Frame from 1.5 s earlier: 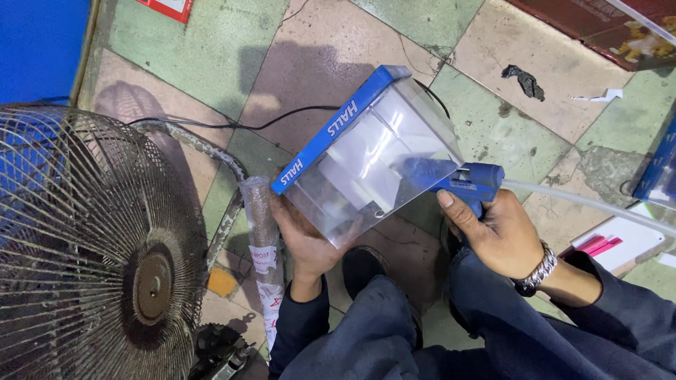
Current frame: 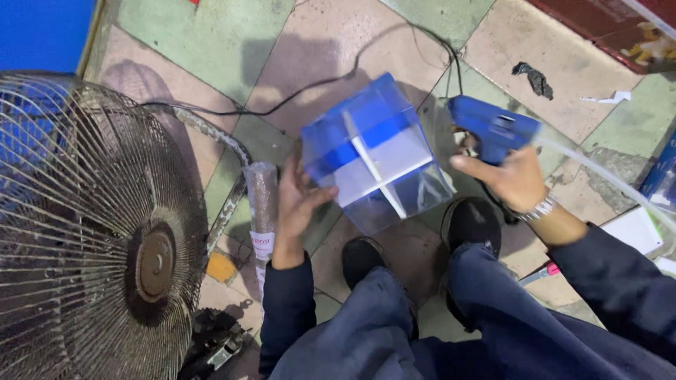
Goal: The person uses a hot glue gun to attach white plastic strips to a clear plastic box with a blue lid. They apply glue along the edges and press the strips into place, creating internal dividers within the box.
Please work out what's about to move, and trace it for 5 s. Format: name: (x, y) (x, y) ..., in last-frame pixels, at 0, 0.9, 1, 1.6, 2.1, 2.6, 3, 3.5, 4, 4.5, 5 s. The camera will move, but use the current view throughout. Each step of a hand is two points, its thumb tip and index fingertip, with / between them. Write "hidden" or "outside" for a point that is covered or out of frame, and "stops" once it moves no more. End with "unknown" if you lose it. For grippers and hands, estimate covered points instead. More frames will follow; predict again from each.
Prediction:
blue hot glue gun: (494, 127) (437, 137) (437, 137) (434, 142) (433, 142) (434, 145) (433, 144) (432, 143) (432, 143) (440, 138) (450, 149)
left hand: (342, 187)/(304, 137) (368, 145)/(354, 168) (365, 145)/(354, 168) (361, 143)/(355, 166) (359, 144)/(354, 167) (360, 144)/(354, 167) (361, 147)/(353, 170) (361, 147)/(353, 170) (358, 151)/(347, 172) (319, 168)/(309, 168) (337, 173)/(326, 169)
right hand: (450, 160)/(466, 145) (404, 163)/(417, 153) (404, 165)/(417, 155) (405, 172)/(419, 164) (402, 172)/(416, 163) (405, 175)/(418, 166) (404, 175)/(418, 166) (402, 172)/(416, 164) (404, 173)/(417, 165) (406, 169)/(418, 156) (410, 181)/(423, 162)

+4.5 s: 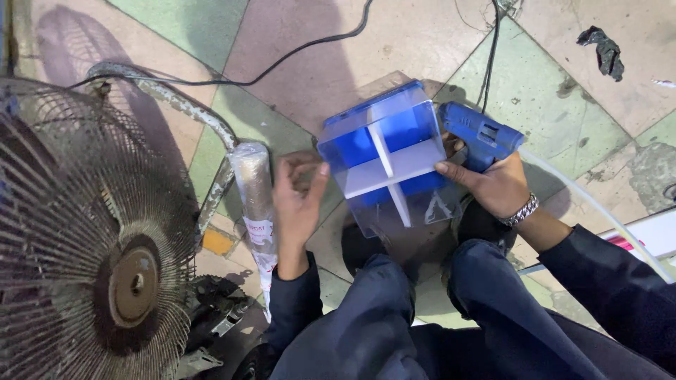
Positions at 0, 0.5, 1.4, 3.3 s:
clear plastic box with blue lid and white dividers: (388, 158) (386, 158) (375, 136) (329, 109)
blue hot glue gun: (483, 132) (493, 150) (537, 138) outside
left hand: (325, 164)/(312, 156) (346, 163)/(331, 149) (345, 202)/(294, 147) (341, 222)/(319, 163)
right hand: (432, 166)/(450, 151) (435, 182)/(454, 159) (486, 172)/(498, 147) (648, 197)/(659, 159)

